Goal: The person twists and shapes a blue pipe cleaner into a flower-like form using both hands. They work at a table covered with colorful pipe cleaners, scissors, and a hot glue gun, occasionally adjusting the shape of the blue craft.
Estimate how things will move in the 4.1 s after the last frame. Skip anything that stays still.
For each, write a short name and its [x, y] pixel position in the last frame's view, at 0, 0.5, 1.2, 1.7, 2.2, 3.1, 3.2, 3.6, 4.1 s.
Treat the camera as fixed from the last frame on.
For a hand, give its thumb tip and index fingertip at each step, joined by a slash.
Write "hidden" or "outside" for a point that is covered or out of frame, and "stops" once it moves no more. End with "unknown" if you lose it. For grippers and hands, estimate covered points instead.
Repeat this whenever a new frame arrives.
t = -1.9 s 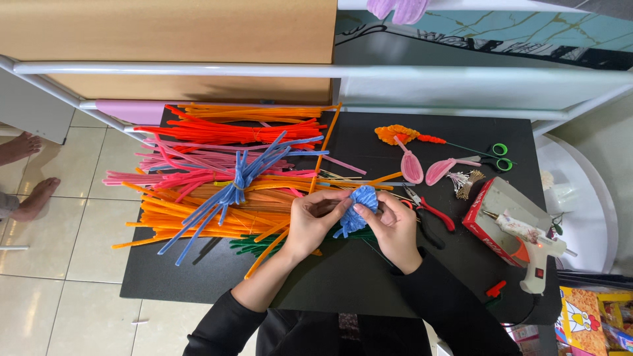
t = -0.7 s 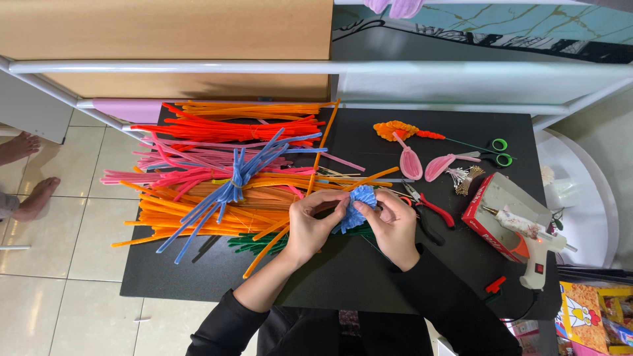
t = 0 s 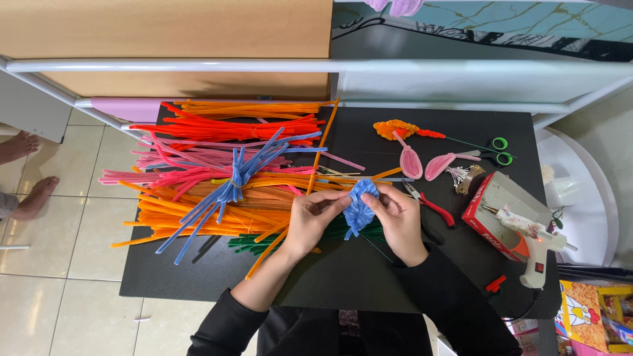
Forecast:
blue pipe cleaner petal: [360, 206] [357, 207] [356, 206] [354, 208] [357, 204] [363, 208] [365, 211] stops
left hand: [354, 201]/[354, 192] [349, 200]/[349, 189] [355, 204]/[350, 190] [350, 201]/[349, 190] [350, 198]/[346, 188] [344, 200]/[349, 181] [348, 204]/[355, 191] [342, 207]/[352, 202] [342, 201]/[351, 194]
right hand: [362, 197]/[361, 192] [361, 195]/[363, 186] [360, 202]/[361, 196] [359, 201]/[359, 197] [349, 207]/[347, 198] [360, 207]/[356, 203] [360, 208]/[355, 208] [365, 213]/[356, 215] [364, 211]/[357, 216]

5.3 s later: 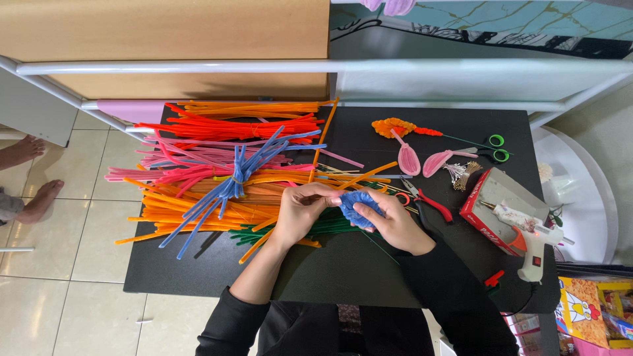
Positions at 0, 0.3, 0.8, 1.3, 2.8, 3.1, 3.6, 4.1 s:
blue pipe cleaner petal: [360, 209] [359, 206] [352, 201] [334, 205] [331, 194] [273, 202] [191, 158] [226, 165]
left hand: [344, 198]/[344, 192] [340, 200]/[343, 188] [341, 192]/[340, 179] [330, 188]/[327, 176] [343, 204]/[338, 191] [292, 206]/[289, 201] [197, 186]/[210, 173] [234, 176]/[230, 177]
right hand: [356, 204]/[348, 209] [357, 202]/[347, 204] [358, 198]/[342, 192] [339, 212]/[332, 199] [338, 215]/[340, 202] [331, 220]/[322, 215] [257, 158]/[253, 155] [330, 123]/[328, 127]

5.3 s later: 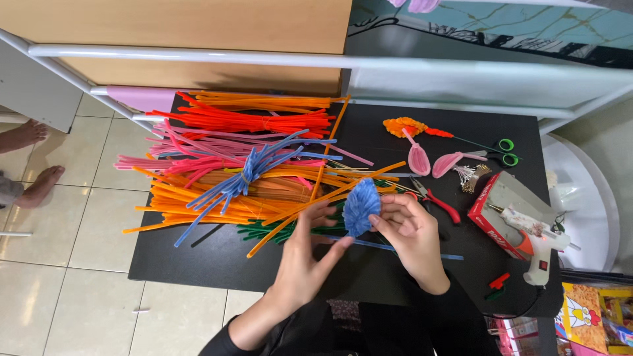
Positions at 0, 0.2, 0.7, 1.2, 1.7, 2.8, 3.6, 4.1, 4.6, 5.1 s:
blue pipe cleaner petal: [361, 207] [360, 215] [355, 226] [349, 227] [353, 236] [364, 222] [358, 222] [359, 236] [356, 235] [362, 221]
left hand: [349, 241]/[330, 206] [358, 236]/[354, 219] [342, 223]/[342, 215] [344, 229]/[342, 220] [350, 232]/[350, 231] [332, 240]/[335, 219] [354, 225]/[352, 206] [358, 220]/[366, 210] [362, 218]/[366, 203] [356, 230]/[354, 215]
right hand: [371, 221]/[379, 204] [370, 220]/[373, 192] [372, 213]/[362, 206] [360, 231]/[359, 217] [370, 225]/[359, 217] [373, 230]/[373, 213] [357, 233]/[357, 220] [356, 241]/[351, 238] [371, 228]/[361, 224] [358, 234]/[360, 216]

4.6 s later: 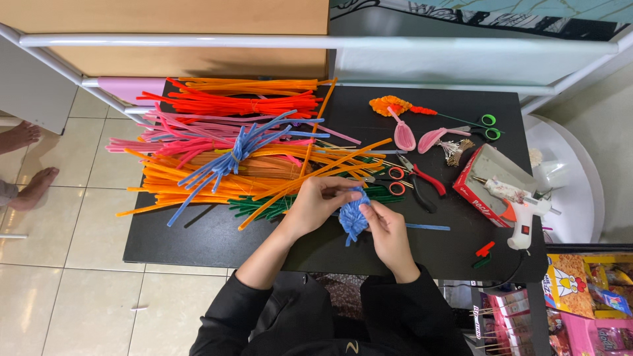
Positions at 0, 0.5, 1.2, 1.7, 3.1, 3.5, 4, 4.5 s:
blue pipe cleaner petal: [354, 215] [360, 200] [361, 205] [364, 200] [357, 199] [356, 195] stops
left hand: [359, 195]/[363, 181] [353, 208]/[351, 195] [350, 212]/[351, 205] [345, 204]/[345, 197] [350, 212]/[346, 195] [346, 209]/[342, 189] [337, 198]/[335, 185] [345, 204]/[339, 197]
right hand: [369, 211]/[360, 207] [355, 213]/[358, 196] [356, 215]/[360, 207] [359, 208]/[363, 202] [353, 209]/[356, 203] [351, 206]/[355, 202] stops

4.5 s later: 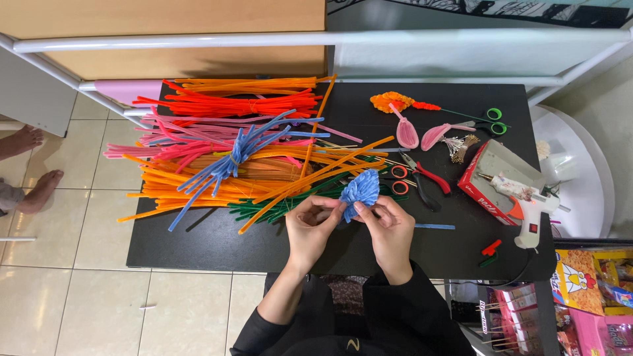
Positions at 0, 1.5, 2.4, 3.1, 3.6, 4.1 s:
blue pipe cleaner petal: [360, 194] [353, 200] [350, 190] [352, 204] [345, 197] [342, 200]
left hand: [347, 207]/[340, 200] [337, 202]/[337, 190] [344, 206]/[338, 199] [357, 209]/[353, 199] [352, 201]/[345, 193] [350, 205]/[342, 196]
right hand: [353, 205]/[359, 200] [350, 212]/[351, 204] [383, 192]/[364, 187] [367, 216]/[362, 210] [353, 214]/[365, 197] [354, 209]/[357, 202]

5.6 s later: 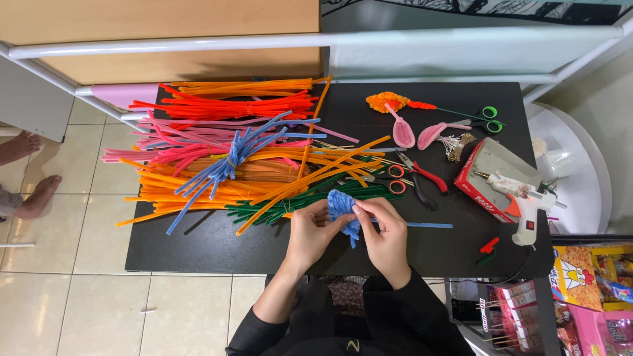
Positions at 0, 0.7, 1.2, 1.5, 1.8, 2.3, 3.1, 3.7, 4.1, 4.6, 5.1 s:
blue pipe cleaner petal: [343, 213] [341, 209] [339, 201] [341, 202] [341, 202] [343, 202] [359, 207] [353, 214] stops
left hand: [356, 216]/[347, 205] [353, 214]/[343, 200] [348, 205]/[343, 196] [351, 206]/[344, 199] [350, 209]/[344, 200] [342, 198]/[343, 190] [354, 208]/[352, 193] [354, 203]/[352, 193] [354, 201]/[355, 186] [349, 191]/[354, 175] [358, 195]/[367, 181]
right hand: [357, 209]/[352, 204] [381, 200]/[369, 191] [360, 229]/[358, 207] [362, 223]/[364, 206] [353, 223]/[359, 207] [354, 214]/[362, 205] [359, 204]/[362, 201] [353, 209]/[355, 205] [357, 209]/[360, 204] stops

